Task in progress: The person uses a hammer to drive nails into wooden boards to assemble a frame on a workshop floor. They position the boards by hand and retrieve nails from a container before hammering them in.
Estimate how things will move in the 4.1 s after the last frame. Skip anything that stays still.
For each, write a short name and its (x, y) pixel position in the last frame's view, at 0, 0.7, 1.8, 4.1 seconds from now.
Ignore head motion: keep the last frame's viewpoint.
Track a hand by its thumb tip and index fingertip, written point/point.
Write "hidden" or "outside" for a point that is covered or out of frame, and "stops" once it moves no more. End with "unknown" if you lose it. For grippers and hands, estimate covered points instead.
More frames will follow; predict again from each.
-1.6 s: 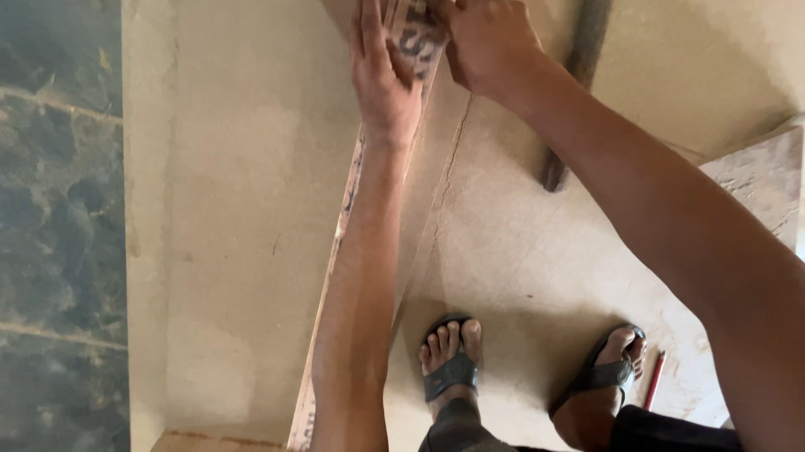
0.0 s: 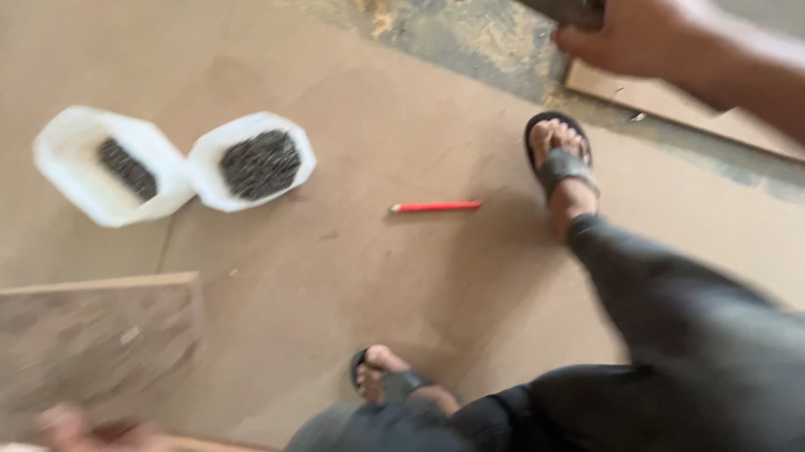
hammer with dark handle: (563, 11) outside stops
brown plywood offcut: (98, 354) outside hidden hidden
left hand: (93, 398)/(107, 400) outside (207, 137)/(174, 137) (427, 172)/(426, 190)
right hand: (556, 44)/(564, 12) outside outside outside

